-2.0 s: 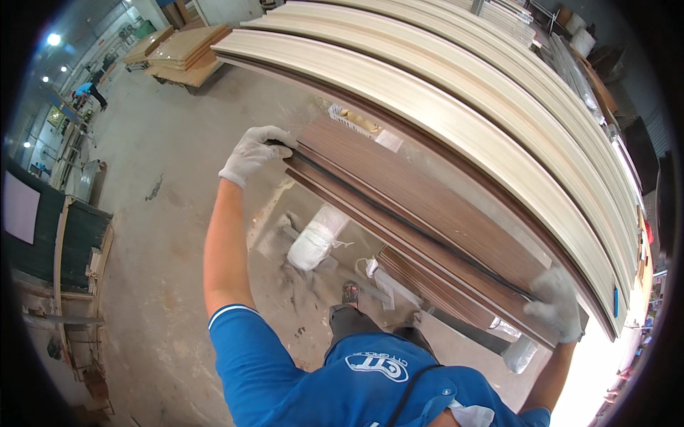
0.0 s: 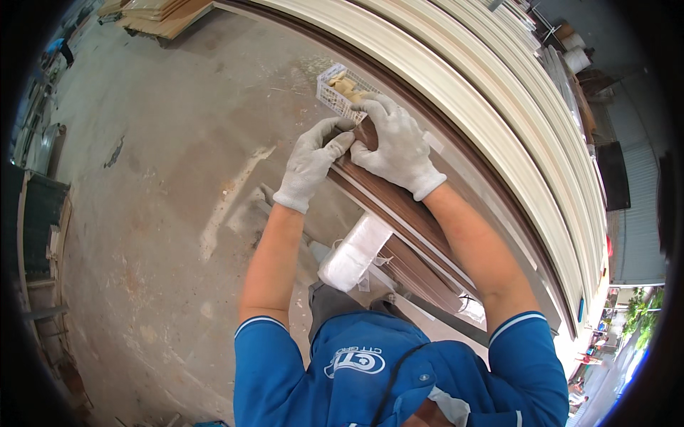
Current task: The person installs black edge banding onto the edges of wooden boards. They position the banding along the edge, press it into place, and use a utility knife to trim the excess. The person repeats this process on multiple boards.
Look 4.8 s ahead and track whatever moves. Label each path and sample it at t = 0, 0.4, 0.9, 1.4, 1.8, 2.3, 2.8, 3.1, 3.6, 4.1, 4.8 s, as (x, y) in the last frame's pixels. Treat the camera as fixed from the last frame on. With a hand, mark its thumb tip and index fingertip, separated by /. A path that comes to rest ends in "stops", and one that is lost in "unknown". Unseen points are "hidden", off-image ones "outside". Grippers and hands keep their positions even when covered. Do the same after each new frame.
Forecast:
black edge banding strip: (358, 132) (354, 139) (444, 216) (473, 247) (467, 246) (473, 250) (464, 242) (439, 239) (455, 235) (437, 248) (476, 251)
left hand: (349, 134)/(351, 126) (349, 130)/(347, 126) (347, 131)/(342, 126) (401, 188)/(428, 141) (429, 219)/(466, 182) (431, 219)/(465, 183) (361, 161)/(385, 117) (299, 83)/(317, 60) (322, 131)/(333, 121) (357, 128)/(375, 104) (407, 195)/(418, 162)
right hand: (358, 139)/(357, 108) (368, 151)/(375, 116) (456, 229)/(466, 206) (502, 290)/(511, 283) (505, 301)/(511, 298) (509, 296)/(518, 295) stops

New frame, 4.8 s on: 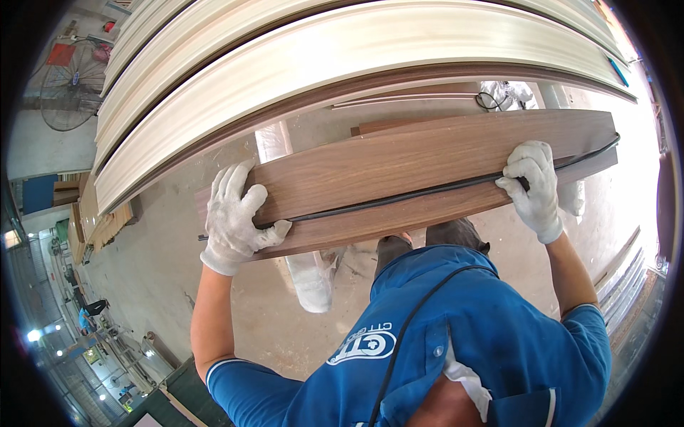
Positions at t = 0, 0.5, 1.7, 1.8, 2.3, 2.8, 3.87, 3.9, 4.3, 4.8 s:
black edge banding strip: (398, 197) (401, 197) (450, 185) (451, 186) (481, 179) (537, 167) (555, 159) (554, 159) (555, 158) (578, 153)
left hand: (287, 223)/(258, 199) (318, 215)/(290, 195) (345, 206)/(316, 189) (358, 203)/(329, 187) (444, 185)/(428, 165) (519, 169)/(507, 147) (503, 168)/(501, 148) (503, 168)/(501, 148) (525, 161)/(524, 140) (565, 151)/(564, 132)
right hand: (501, 180)/(513, 174) (500, 181)/(512, 174) (567, 173)/(569, 163) (567, 174)/(569, 165) (562, 179)/(567, 167) (559, 177)/(563, 167) (608, 145)/(610, 142) (608, 145)/(609, 142) (605, 150)/(606, 144) (603, 152)/(603, 144)

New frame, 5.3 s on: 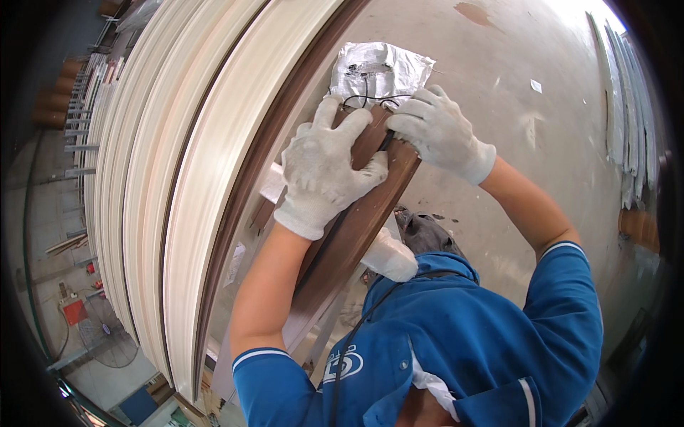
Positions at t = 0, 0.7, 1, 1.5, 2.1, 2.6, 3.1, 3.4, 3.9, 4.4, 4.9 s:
black edge banding strip: (385, 143) (388, 126) (387, 130) (385, 126) (385, 128) (385, 124) (305, 277) (305, 266) (290, 265) (286, 266) (280, 266)
blue utility knife: outside outside outside outside outside outside outside (430, 40) (427, 80) (397, 84) (396, 16)
left hand: (375, 160)/(363, 119) (381, 143)/(360, 128) (378, 145)/(359, 126) (380, 150)/(363, 121) (382, 150)/(361, 121) (392, 141)/(367, 116) (453, 169)/(446, 137) (441, 132)/(411, 128) (423, 123)/(424, 125) (447, 150)/(451, 158) (479, 209)/(478, 203)
right hand: (403, 132)/(389, 125) (390, 119)/(394, 108) (393, 109)/(392, 136) (376, 100)/(372, 107) (368, 108)/(375, 118) outside outside (438, 45)/(417, 44) (427, 70)/(420, 58) (394, 75)/(386, 66) (408, 16)/(390, 7)

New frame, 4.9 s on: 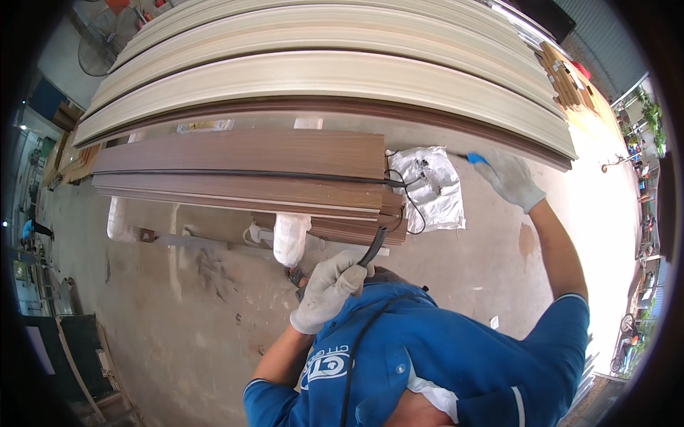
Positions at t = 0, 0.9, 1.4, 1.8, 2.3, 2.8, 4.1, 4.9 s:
brown wooden board: (235, 169) (192, 176) (174, 189) (169, 213) (166, 212) (158, 170) (184, 151) (237, 162)
second black edge banding strip: (374, 248) (225, 247) (203, 236) (174, 270) (163, 246) (159, 246) (187, 198) (176, 235)
blue utility knife: (476, 159) (471, 94) stops
left hand: (367, 270)/(370, 273) (153, 221)/(166, 208) (152, 212)/(164, 202) (147, 236)/(163, 242) (91, 206)/(95, 211) (91, 175)/(97, 177) (101, 152)/(109, 157) (96, 160)/(101, 168)
right hand: (480, 167)/(481, 153) (405, 150)/(402, 145) (410, 177)/(409, 173) (420, 204)/(415, 214) (425, 204)/(416, 211) (454, 131)/(447, 134) (435, 125)/(452, 124) (420, 125)/(427, 131)

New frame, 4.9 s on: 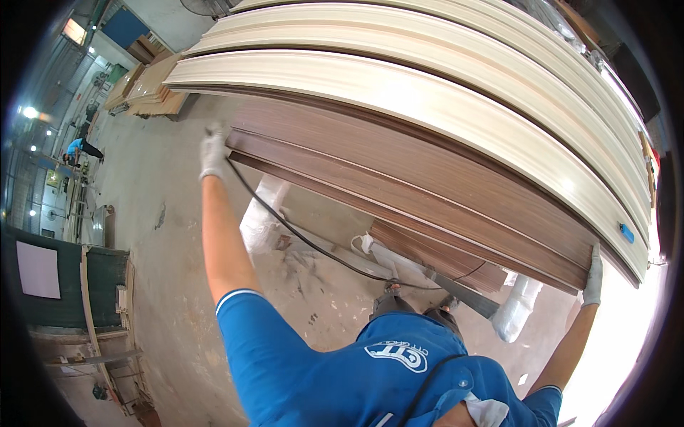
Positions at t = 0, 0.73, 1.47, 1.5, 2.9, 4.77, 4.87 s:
brown wooden board: (411, 187) (408, 235) (395, 205) stops
second black edge banding strip: (326, 253) (345, 268) (576, 298) (579, 290) (374, 299) (146, 226) (219, 200)
blue utility knife: (626, 233) (626, 233) (626, 233) (626, 233) (429, 330) hidden (384, 312)
left hand: (218, 121)/(218, 131) (244, 189)/(256, 196) (387, 196)/(405, 159) (395, 191)/(423, 161) (429, 332)/(444, 256) (136, 160)/(137, 134) (162, 170)/(165, 156)
right hand: (597, 246)/(590, 242) (588, 279)/(605, 259) (600, 333)/(598, 326) (603, 319)/(601, 312) (443, 339)/(451, 269) unknown

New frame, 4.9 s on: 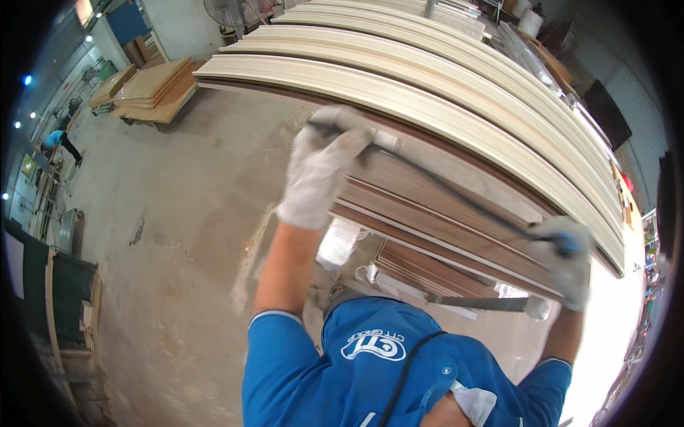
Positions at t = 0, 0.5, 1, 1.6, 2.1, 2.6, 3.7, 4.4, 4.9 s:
second black edge banding strip: (444, 184) (375, 199) (339, 176) (378, 191) (369, 187) (304, 168) (341, 174) (395, 198) (473, 221)
blue utility knife: (561, 243) (432, 219) (364, 183) (326, 164) (327, 165) (319, 164) (369, 187) (454, 265) (390, 233)
left hand: (360, 137)/(359, 124) (312, 167)/(310, 161) (313, 164)/(312, 160) (316, 169)/(315, 160) (313, 174)/(316, 164) (312, 173)/(314, 163) (333, 150)/(335, 128) (437, 225)/(436, 222) (448, 225)/(450, 220)
right hand: (539, 245)/(544, 230) (425, 221)/(429, 212) (368, 191)/(364, 175) (334, 175)/(316, 149) (336, 176)/(322, 155) (324, 174)/(321, 157) (366, 199)/(376, 180) (445, 280)/(458, 254) (389, 259)/(399, 235)

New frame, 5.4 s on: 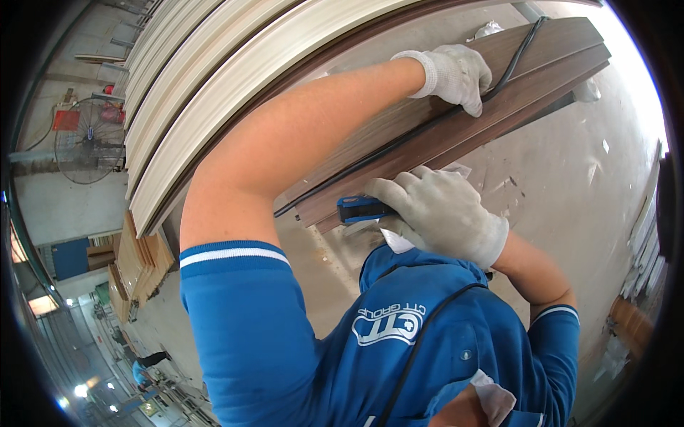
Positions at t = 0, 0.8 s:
second black edge banding strip: (411, 133) (414, 150)
blue utility knife: (366, 208) (312, 210)
right hand: (386, 219)/(383, 195) (341, 216)/(331, 198)

